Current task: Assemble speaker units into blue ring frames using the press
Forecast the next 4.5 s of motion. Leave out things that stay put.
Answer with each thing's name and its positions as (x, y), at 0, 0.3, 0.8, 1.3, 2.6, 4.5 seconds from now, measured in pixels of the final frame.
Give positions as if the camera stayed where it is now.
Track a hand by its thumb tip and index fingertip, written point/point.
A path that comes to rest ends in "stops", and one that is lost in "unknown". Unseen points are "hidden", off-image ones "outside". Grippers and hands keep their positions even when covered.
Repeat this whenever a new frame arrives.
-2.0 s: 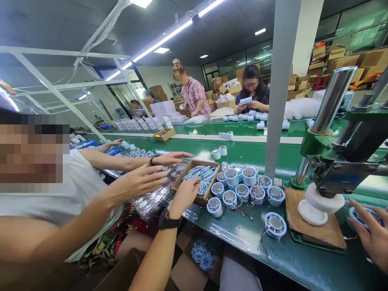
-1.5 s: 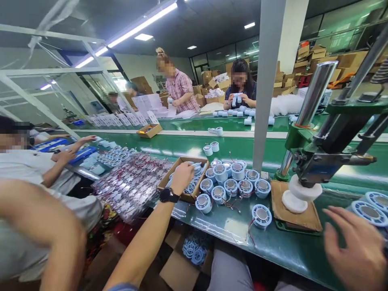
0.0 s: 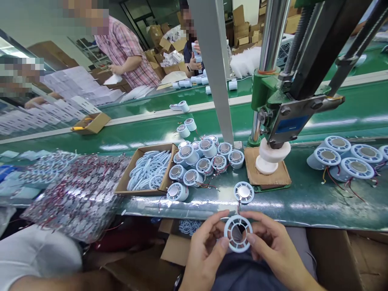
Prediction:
blue plastic ring frame: (238, 234) (237, 239) (187, 234) hidden hidden hidden
left hand: (230, 235)/(231, 213) (231, 223)/(228, 238) (187, 226)/(187, 228) (157, 219)/(164, 213) unknown
right hand: (243, 231)/(233, 216) (244, 241)/(234, 225) (250, 232)/(242, 221) (257, 197)/(255, 189) unknown

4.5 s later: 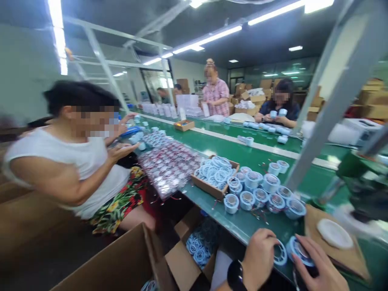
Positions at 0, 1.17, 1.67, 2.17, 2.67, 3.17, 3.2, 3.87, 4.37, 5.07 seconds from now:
blue plastic ring frame: (278, 252) hidden hidden (252, 225) (222, 235) (296, 255) (295, 260) (296, 268) (300, 268) (292, 267)
blue speaker housing with wires: (274, 169) hidden hidden hidden (252, 214) (253, 218) stops
blue speaker housing with wires: (283, 167) hidden hidden hidden (269, 213) stops

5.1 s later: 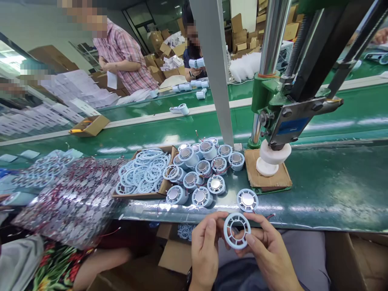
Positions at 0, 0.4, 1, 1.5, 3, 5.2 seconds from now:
blue plastic ring frame: (237, 230) (238, 228) (234, 232) (236, 236) (237, 230) (267, 162)
blue speaker housing with wires: (247, 200) (247, 200) (247, 200) (247, 200) (247, 200) (267, 166)
left hand: (215, 217)/(228, 216) (232, 236)/(228, 214) (215, 219)/(226, 218) (225, 226)/(228, 220) (244, 244)/(230, 210) (273, 171)/(263, 151)
right hand: (243, 233)/(239, 218) (245, 231)/(241, 216) (241, 236)/(240, 222) (241, 243)/(243, 230) (257, 236)/(244, 216) unknown

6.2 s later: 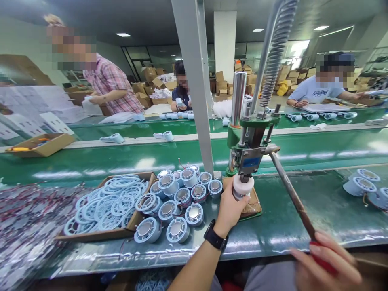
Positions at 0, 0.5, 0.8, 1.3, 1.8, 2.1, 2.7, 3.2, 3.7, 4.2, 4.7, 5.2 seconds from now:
blue plastic ring frame: (241, 187) (243, 186) (223, 238) (222, 250) (221, 260) (225, 267) (225, 268) (228, 272) (232, 274) (220, 264) (219, 270) (225, 279)
blue speaker housing with wires: (241, 193) (243, 192) (223, 241) (223, 252) (221, 262) (224, 266) (226, 267) (227, 270) (230, 272) (221, 265) (220, 268) (226, 277)
left hand: (248, 197)/(241, 177) (250, 197)/(243, 181) (232, 253)/(219, 222) (227, 258)/(212, 229) (220, 264)/(217, 238) (216, 266)/(219, 244) (219, 267)/(220, 246) (217, 268)/(223, 253) (217, 276)/(228, 257) (219, 267)/(213, 246) (227, 275)/(213, 250) (229, 283)/(214, 258)

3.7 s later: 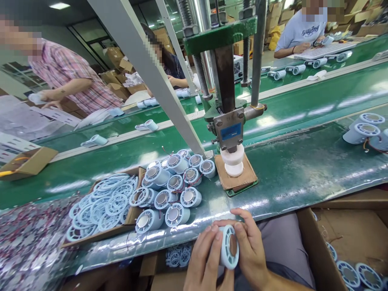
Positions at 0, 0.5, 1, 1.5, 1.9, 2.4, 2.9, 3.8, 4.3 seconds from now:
blue plastic ring frame: (230, 247) (218, 240) (216, 246) (223, 253) (219, 250) (221, 251) (220, 251) (219, 256) (219, 270)
blue speaker housing with wires: (226, 247) (217, 243) (215, 248) (221, 255) (218, 253) (217, 253) (217, 254) (217, 255) (217, 259)
left hand: (218, 249)/(223, 234) (219, 241)/(210, 225) (227, 247)/(210, 227) (230, 252)/(212, 234) (228, 252)/(211, 231) (230, 259)/(217, 229) (230, 260)/(216, 228) (226, 257)/(214, 233) (224, 267)/(215, 254)
right hand: (237, 220)/(228, 213) (232, 224)/(218, 214) (229, 248)/(217, 228) (233, 231)/(220, 234) (230, 241)/(219, 231) (232, 253)/(220, 232) (231, 250)/(219, 232) (232, 261)/(221, 238) (229, 273)/(218, 255)

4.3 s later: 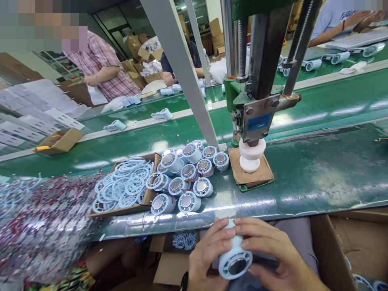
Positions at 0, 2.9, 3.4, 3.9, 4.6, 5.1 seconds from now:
blue plastic ring frame: (235, 264) hidden hidden outside (170, 250) hidden
blue speaker housing with wires: (233, 252) outside outside outside outside (245, 203)
left hand: (239, 261)/(232, 247) outside unknown
right hand: (245, 267)/(237, 249) outside/(234, 290) outside outside/(228, 278) outside/(234, 278) (245, 211)/(238, 201)

